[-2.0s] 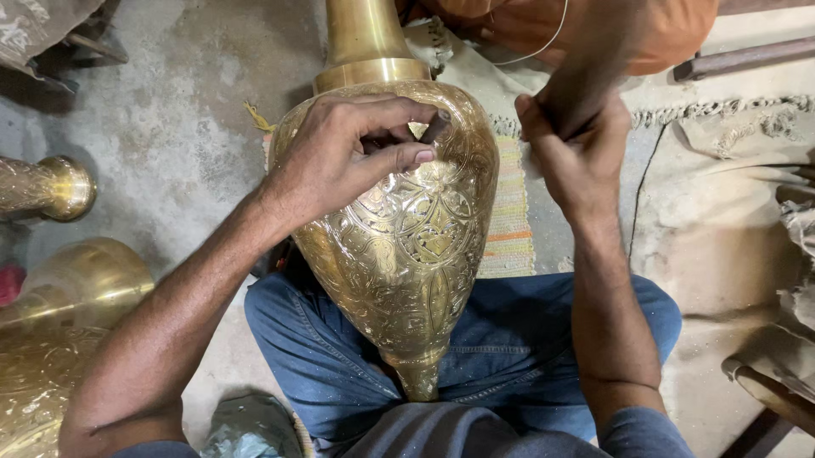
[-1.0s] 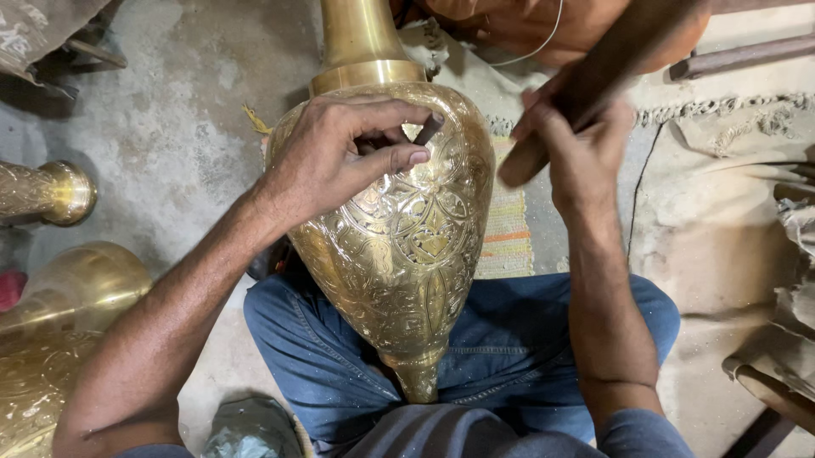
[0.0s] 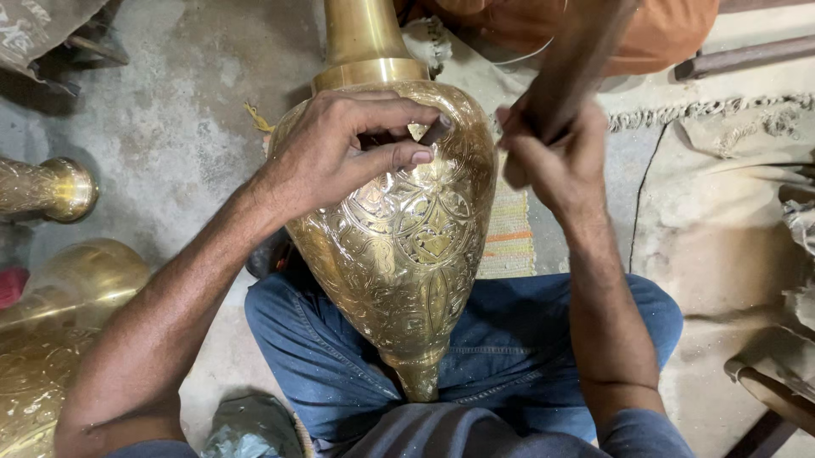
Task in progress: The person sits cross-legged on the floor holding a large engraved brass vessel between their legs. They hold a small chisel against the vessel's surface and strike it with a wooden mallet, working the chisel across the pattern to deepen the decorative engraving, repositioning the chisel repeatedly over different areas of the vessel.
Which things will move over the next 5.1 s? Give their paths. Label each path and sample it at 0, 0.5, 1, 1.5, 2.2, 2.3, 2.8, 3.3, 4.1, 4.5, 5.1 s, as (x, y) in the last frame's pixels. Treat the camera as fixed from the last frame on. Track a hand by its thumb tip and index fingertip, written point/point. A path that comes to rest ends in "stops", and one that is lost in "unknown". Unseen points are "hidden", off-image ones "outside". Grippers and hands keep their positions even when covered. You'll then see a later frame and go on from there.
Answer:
large engraved brass vessel: (391, 211) (391, 211) (391, 211) (391, 211) (388, 216) (386, 220) (380, 220) (383, 227) (383, 212) stops
small metal chisel: (433, 132) (431, 138) (435, 139) (439, 139) (264, 167) (258, 172) (241, 179) (254, 185) (267, 183) (291, 160) (264, 174)
wooden mallet stick: (567, 74) (490, 120) (504, 107) (570, 74) (508, 145) (510, 146) (511, 146) (510, 144) (513, 125) (508, 122) (491, 105)
left hand: (427, 166)/(432, 122) (422, 169)/(432, 128) (419, 173)/(427, 137) (427, 174)/(435, 137) (264, 152)/(262, 127) (256, 151)/(257, 127) (232, 147)/(236, 124) (250, 160)/(249, 128) (266, 173)/(270, 148) (286, 165)/(279, 135) (259, 160)/(265, 133)
right hand: (503, 120)/(514, 118) (492, 129)/(517, 122) (510, 108)/(530, 107) (501, 107)/(516, 104) (467, 88)/(459, 122) (470, 87)/(466, 123) (463, 107)/(478, 142) (462, 98)/(469, 122) (477, 122)/(491, 106) (464, 122)/(481, 117) (444, 145)/(473, 115)

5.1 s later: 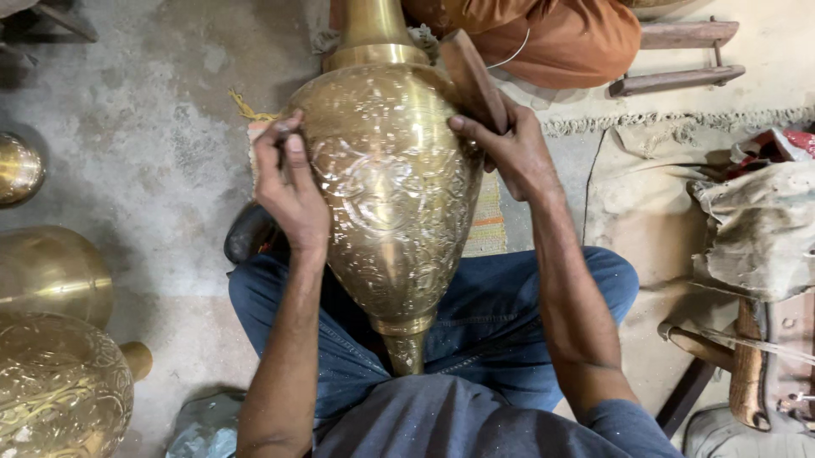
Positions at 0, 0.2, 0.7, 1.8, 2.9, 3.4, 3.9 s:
large engraved brass vessel: (390, 178) (379, 178) (384, 181) (390, 184) (402, 189) stops
small metal chisel: (285, 132) (255, 137) (270, 137) (273, 135) (390, 115) (390, 120) (390, 122)
wooden mallet stick: (481, 92) (452, 92) (459, 109) (493, 105) (473, 96) (468, 81) (461, 62)
left hand: (286, 116)/(288, 96) (254, 120)/(255, 102) (274, 113)/(276, 95) (283, 124)/(274, 104) (401, 130)/(387, 104) (400, 132)/(384, 113) (399, 132)/(379, 117)
right hand: (444, 122)/(462, 103) (422, 131)/(460, 87) (425, 137)/(466, 77) (463, 92)/(467, 85) (478, 124)/(491, 83) unknown

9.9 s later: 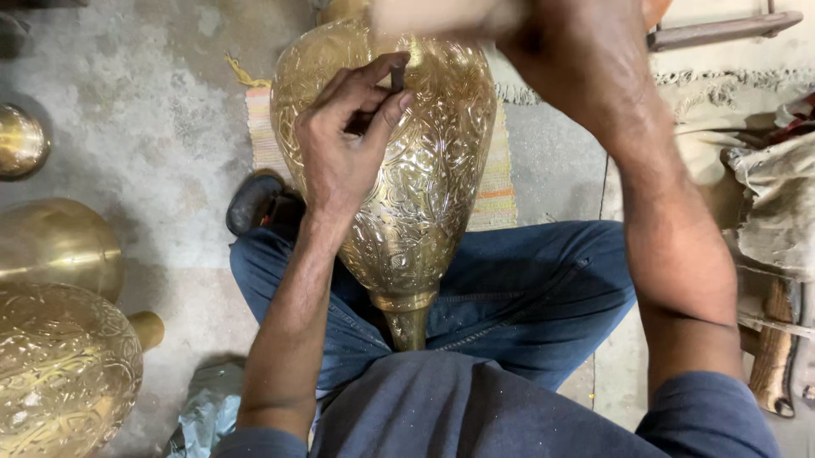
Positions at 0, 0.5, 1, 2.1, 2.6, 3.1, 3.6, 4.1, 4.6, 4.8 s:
small metal chisel: (397, 78) (400, 80) (401, 85) (389, 91) (390, 92) (390, 94) (392, 96) (393, 97) (394, 92) (395, 91)
wooden mallet stick: (478, 13) (486, 25) (484, 39) hidden (470, 48) (470, 46) (472, 46) (476, 48) (479, 45) (494, 24)
left hand: (404, 98)/(393, 76) (409, 102)/(396, 70) (409, 105)/(399, 81) (399, 113)/(383, 81) (400, 111)/(385, 90) (399, 113)/(387, 85) (401, 114)/(390, 89) (401, 114)/(391, 93) (403, 116)/(391, 86) (402, 116)/(391, 82)
right hand: (504, 18)/(502, 8) (510, 20)/(513, 17) (516, 14)/(526, 27) unknown

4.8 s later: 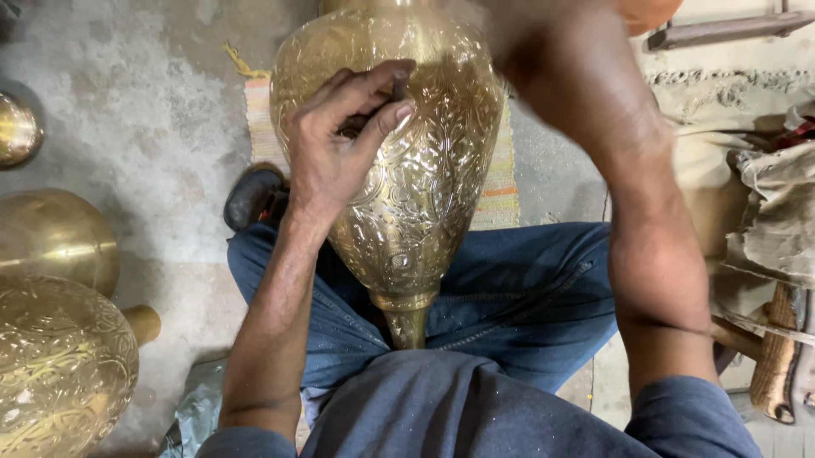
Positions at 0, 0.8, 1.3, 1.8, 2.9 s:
wooden mallet stick: (503, 19) hidden hidden (553, 35) (491, 78)
right hand: (527, 14)/(521, 37) (536, 16)/(540, 36) (555, 34)/(546, 36) (514, 62)/(533, 62) (513, 81)/(526, 67)

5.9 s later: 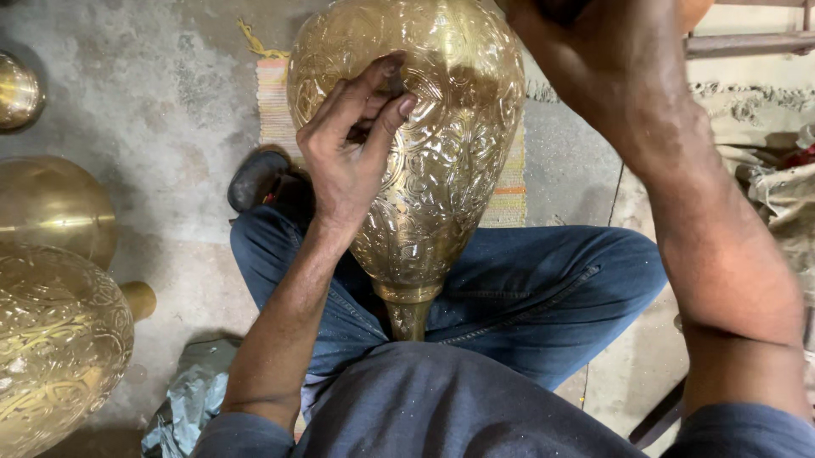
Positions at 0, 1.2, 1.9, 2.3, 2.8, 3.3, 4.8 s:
small metal chisel: (395, 81) (398, 85) (400, 84) (369, 65) (410, 86) (415, 91) (419, 94)
wooden mallet stick: hidden (552, 20) (489, 16) (517, 32) (516, 91) (512, 68) (511, 82)
left hand: (404, 105)/(385, 68) (405, 111)/(394, 78) (408, 110)/(396, 72) (377, 87)/(368, 60) (411, 110)/(414, 71) (411, 113)/(414, 75) (419, 115)/(427, 73)

